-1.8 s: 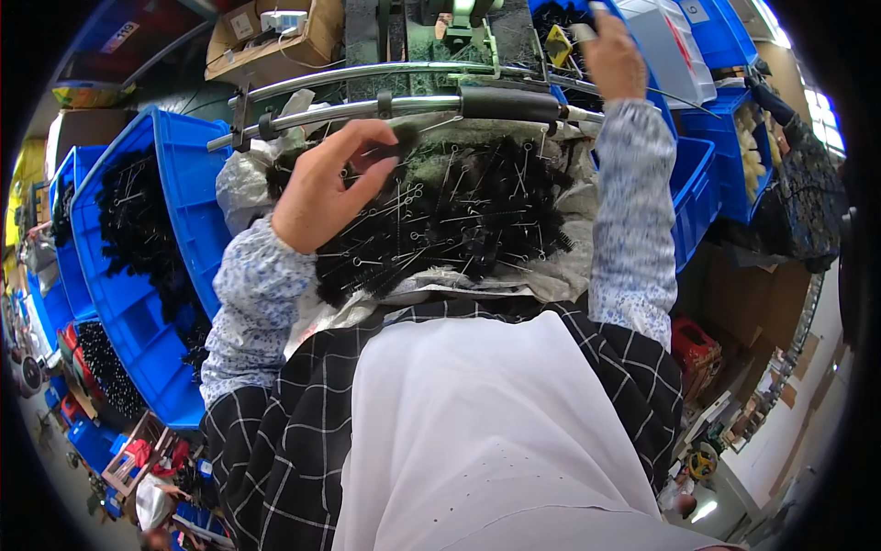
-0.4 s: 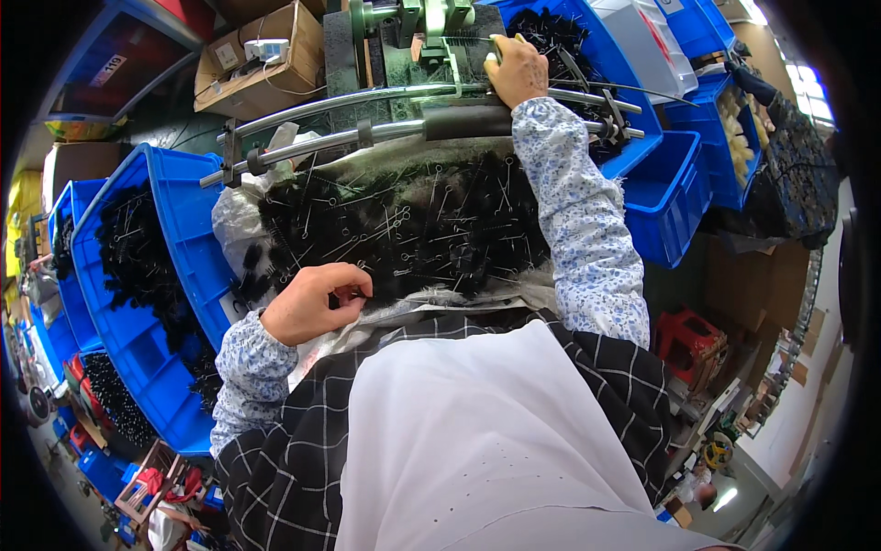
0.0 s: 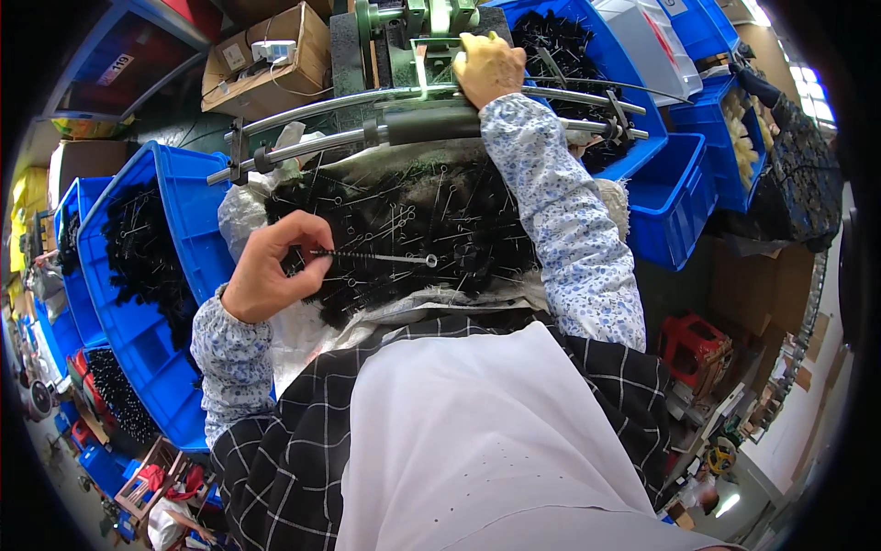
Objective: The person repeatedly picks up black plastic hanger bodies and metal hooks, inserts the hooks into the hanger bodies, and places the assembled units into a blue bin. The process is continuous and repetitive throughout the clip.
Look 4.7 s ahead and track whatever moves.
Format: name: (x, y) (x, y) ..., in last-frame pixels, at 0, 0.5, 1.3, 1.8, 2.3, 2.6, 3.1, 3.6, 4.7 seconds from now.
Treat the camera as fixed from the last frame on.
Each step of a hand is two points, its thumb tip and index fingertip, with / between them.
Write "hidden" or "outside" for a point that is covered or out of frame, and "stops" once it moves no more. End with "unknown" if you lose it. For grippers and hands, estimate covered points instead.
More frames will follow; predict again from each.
black bristle brush with wire stem: (440, 40) (497, 40) hidden hidden hidden hidden hidden hidden hidden
black bristle brush with wire stem: (369, 256) (414, 198) (482, 41) (470, 34) (453, 42) (451, 42) (536, 32) hidden hidden
black bristle brush with wire stem: hidden hidden hidden hidden (372, 198) (382, 181) (403, 170) (473, 49) (459, 42)
left hand: (322, 266)/(325, 246) (370, 213)/(373, 191) (382, 271)/(408, 261) (377, 248)/(394, 225) (363, 215)/(362, 178) (356, 200)/(359, 167) (373, 192)/(376, 165) (381, 225)/(384, 187) (351, 217)/(350, 195)
right hand: (458, 56)/(464, 41) (532, 42)/(525, 37) (498, 51)/(491, 38) (489, 45)/(480, 30) (469, 55)/(475, 40) (470, 54)/(474, 39) (552, 36)/(552, 30) (487, 61)/(488, 51) (476, 58)/(482, 38)

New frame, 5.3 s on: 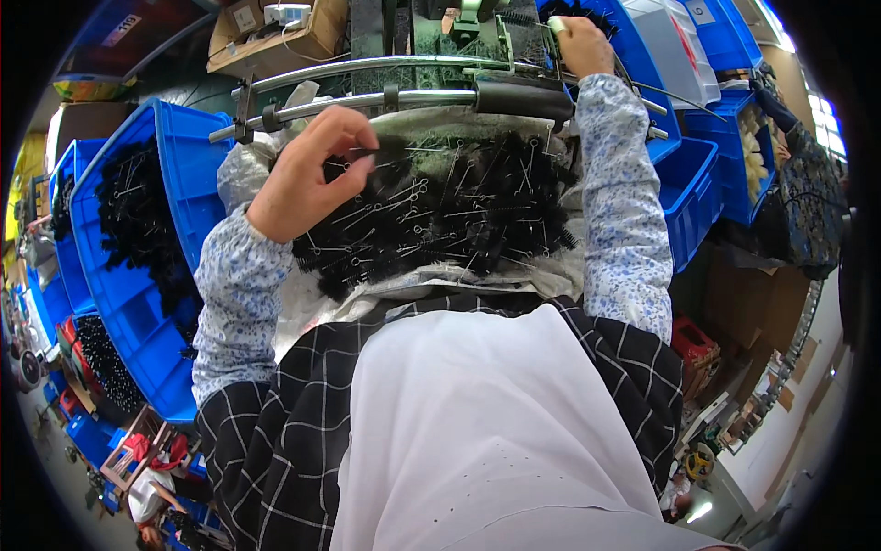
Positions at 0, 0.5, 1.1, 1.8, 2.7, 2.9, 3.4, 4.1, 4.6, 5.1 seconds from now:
black bristle brush with wire stem: (399, 150) (458, 109) (506, 22) (483, 18) hidden hidden hidden hidden hidden hidden
black bristle brush with wire stem: hidden hidden hidden (369, 212) (448, 144) (462, 123) (510, 22) (501, 16) (504, 22) (492, 17)
black bristle brush with wire stem: hidden hidden hidden hidden hidden hidden hidden (404, 231) (399, 202) (400, 184)
left hand: (366, 166)/(369, 140) (445, 123)/(448, 98) (375, 271)/(391, 252) (357, 229)/(360, 189) (411, 160)/(419, 138) (431, 139)/(438, 116) (401, 267)/(418, 246) (404, 250)/(416, 224) (391, 223)/(400, 191) (383, 206)/(398, 174)
right hand: (556, 27)/(557, 19) (481, 117)/(469, 90) (526, 32)/(517, 19) (500, 35)/(509, 20) (581, 31)/(583, 24) (504, 96)/(493, 76) (525, 32)/(524, 29) (518, 26)/(516, 16) (519, 34)/(527, 22) (512, 31)/(519, 26)

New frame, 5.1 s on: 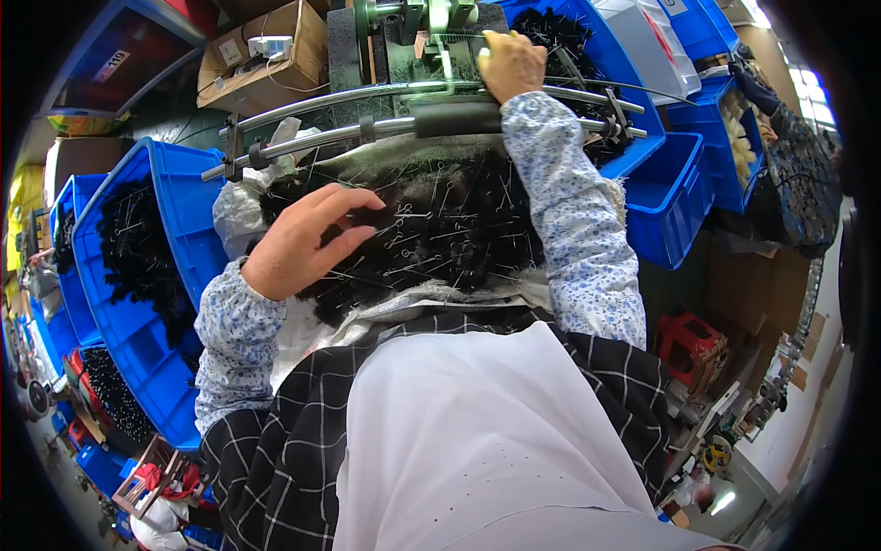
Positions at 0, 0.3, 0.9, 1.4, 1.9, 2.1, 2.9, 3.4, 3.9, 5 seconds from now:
black bristle brush with wire stem: (461, 37) (496, 36) hidden hidden hidden hidden hidden hidden hidden hidden
black bristle brush with wire stem: (379, 215) (395, 192) (447, 86) (473, 38) (480, 39) (446, 37) hidden hidden hidden hidden
black bristle brush with wire stem: hidden hidden hidden hidden (366, 218) (381, 219) (413, 178) (481, 48) (474, 35) (485, 38)
left hand: (365, 237)/(376, 206) (352, 214)/(363, 186) (384, 218)/(387, 186) (372, 294)/(378, 269) (354, 244)/(364, 208) (355, 238)/(366, 204) (380, 193)/(392, 167) (377, 257)/(378, 225) (368, 304)/(373, 290) (334, 283)/(339, 274)
right hand: (482, 49)/(488, 43) (522, 40)/(524, 33) (465, 96)/(460, 81) (491, 45)/(482, 33) (494, 54)/(500, 37) (463, 49)/(469, 42) (570, 33)/(569, 21) (491, 57)/(487, 51) (492, 43)/(485, 31) (505, 50)/(510, 40)

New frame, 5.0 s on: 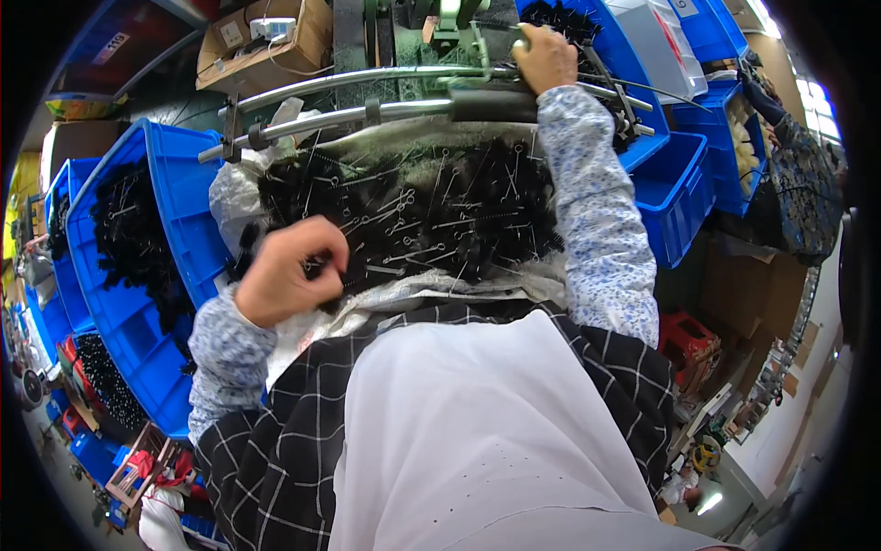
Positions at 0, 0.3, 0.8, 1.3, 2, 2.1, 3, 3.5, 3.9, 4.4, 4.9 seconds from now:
black bristle brush with wire stem: (498, 26) (525, 25) hidden hidden hidden hidden hidden hidden hidden hidden hidden
black bristle brush with wire stem: (351, 267) (395, 204) (444, 88) (491, 29) (495, 25) (472, 22) hidden hidden hidden hidden hidden
black bristle brush with wire stem: hidden hidden hidden hidden (332, 202) (336, 194) (407, 168) (491, 33) (483, 25) (493, 25) (446, 21)
black bristle brush with wire stem: hidden hidden hidden hidden hidden hidden hidden hidden hidden (332, 233) (348, 207)
left hand: (333, 269)/(339, 259) (355, 220)/(363, 198) (381, 197)/(384, 153) (372, 266)/(379, 251) (322, 219)/(323, 196) (324, 216)/(324, 191) (373, 188)/(380, 166) (369, 252)/(383, 227) (362, 271)/(374, 262) (327, 248)/(334, 228) (329, 218)/(332, 192)
right hand: (518, 39)/(524, 30) (562, 27)/(557, 22) (463, 91)/(456, 76) (511, 38)/(504, 24) (509, 43)/(517, 25) (488, 43)/(496, 23) (582, 25)/(583, 14) (506, 49)/(496, 34) (500, 32)/(493, 21) (509, 39)/(518, 20) (463, 34)/(470, 29)

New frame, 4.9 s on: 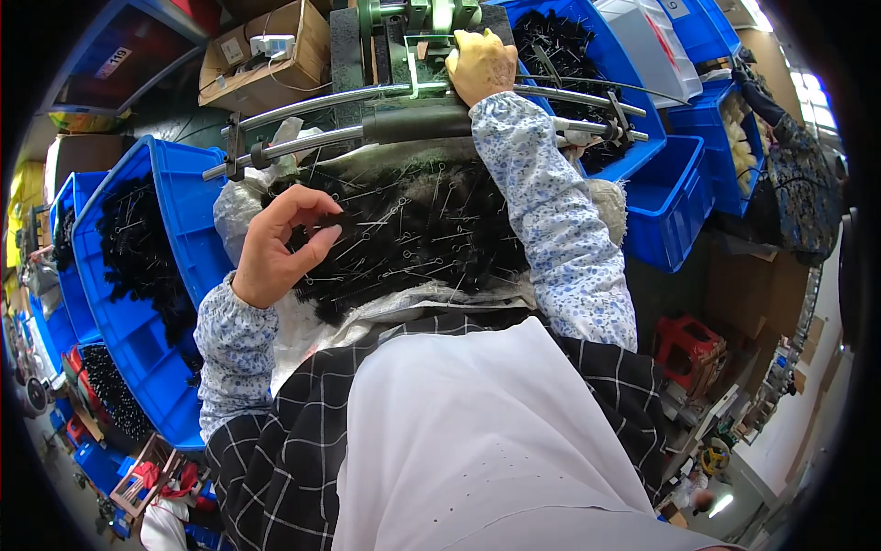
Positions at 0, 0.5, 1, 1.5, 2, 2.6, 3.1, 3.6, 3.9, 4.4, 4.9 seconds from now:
black bristle brush with wire stem: (435, 37) (499, 39) hidden hidden hidden hidden hidden hidden hidden hidden hidden
black bristle brush with wire stem: (347, 225) (388, 188) (418, 148) (480, 42) (487, 40) (444, 39) (528, 28) hidden hidden hidden hidden
black bristle brush with wire stem: hidden hidden hidden hidden (356, 202) (372, 196) (393, 181) (454, 70) (483, 40) (488, 39) (435, 39)
black bristle brush with wire stem: hidden hidden hidden hidden hidden hidden hidden hidden hidden (344, 271) (334, 207)
left hand: (329, 235)/(331, 210) (351, 206)/(352, 181) (397, 158)/(385, 138) (377, 269)/(386, 252) (342, 217)/(337, 190) (349, 212)/(347, 191) (366, 202)/(366, 180) (377, 228)/(374, 207) (359, 307)/(366, 287) (346, 282)/(351, 263) (315, 225)/(322, 198)
right hand: (452, 49)/(459, 44) (529, 40)/(525, 32) (436, 152)/(424, 128) (501, 50)/(493, 40) (503, 55)/(513, 35) (464, 53)/(469, 36) (559, 36)/(554, 26) (473, 86)/(467, 68) (498, 52)/(496, 38) (503, 52)/(511, 32) (454, 51)/(461, 42)

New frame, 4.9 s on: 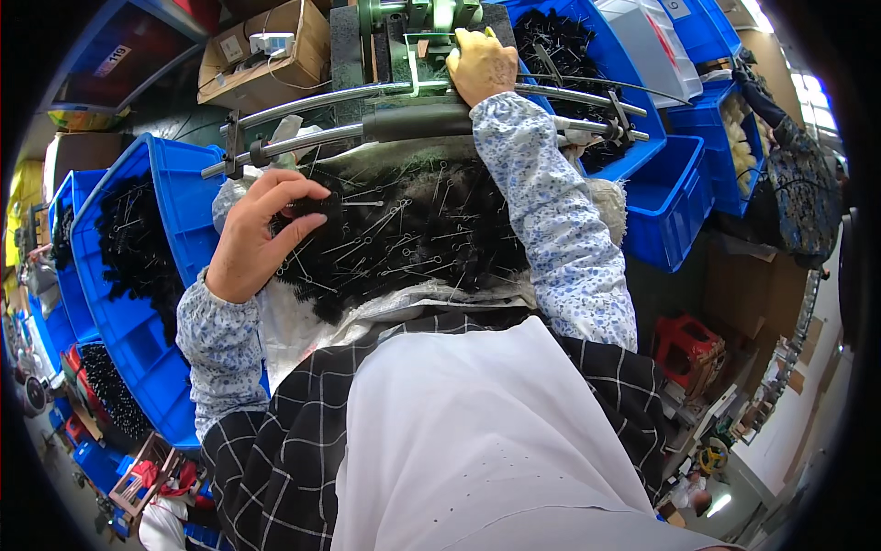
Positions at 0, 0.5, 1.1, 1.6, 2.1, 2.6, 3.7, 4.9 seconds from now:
black bristle brush with wire stem: (435, 37) (505, 34) hidden hidden hidden hidden hidden hidden
black bristle brush with wire stem: (333, 205) (369, 185) (406, 146) (485, 41) (477, 31) (439, 37) hidden hidden
black bristle brush with wire stem: hidden hidden hidden hidden (361, 274) (346, 236) (429, 157) (482, 37)
left hand: (314, 223)/(321, 195) (331, 200)/(334, 169) (383, 174)/(375, 144) (376, 297)/(375, 275) (363, 285)/(365, 267) (315, 257)/(310, 230) (420, 176)/(411, 144) (405, 269)/(412, 257)
right hand: (454, 50)/(461, 40) (526, 40)/(521, 31) (432, 135)/(423, 123) (510, 47)/(497, 31) (497, 43)/(492, 27) (459, 48)/(466, 41) (460, 158)/(448, 133) (498, 54)/(505, 38)

